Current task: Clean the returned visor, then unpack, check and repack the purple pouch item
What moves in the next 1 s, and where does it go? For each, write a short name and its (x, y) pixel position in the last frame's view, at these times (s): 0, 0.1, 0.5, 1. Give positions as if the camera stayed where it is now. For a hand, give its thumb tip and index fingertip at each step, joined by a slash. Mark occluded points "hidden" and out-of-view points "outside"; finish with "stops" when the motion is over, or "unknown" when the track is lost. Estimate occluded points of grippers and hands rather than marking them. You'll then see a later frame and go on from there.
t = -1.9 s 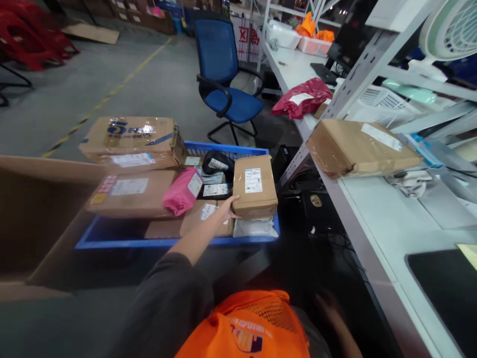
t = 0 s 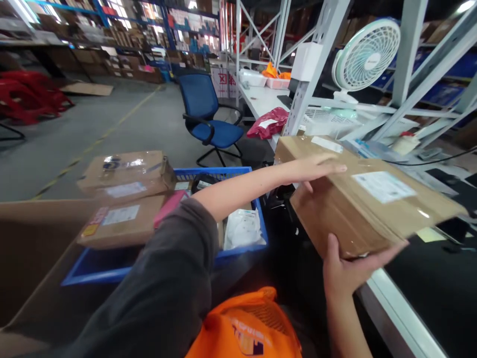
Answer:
large cardboard box with white label: (370, 207) (367, 198) (361, 189) (347, 194)
left hand: (346, 170)/(340, 166) (343, 167)/(338, 162) (252, 175)/(252, 175) (247, 227)/(243, 226)
right hand: (327, 235)/(402, 244) (325, 227)/(392, 228) (325, 227)/(376, 223) (309, 273)/(317, 260)

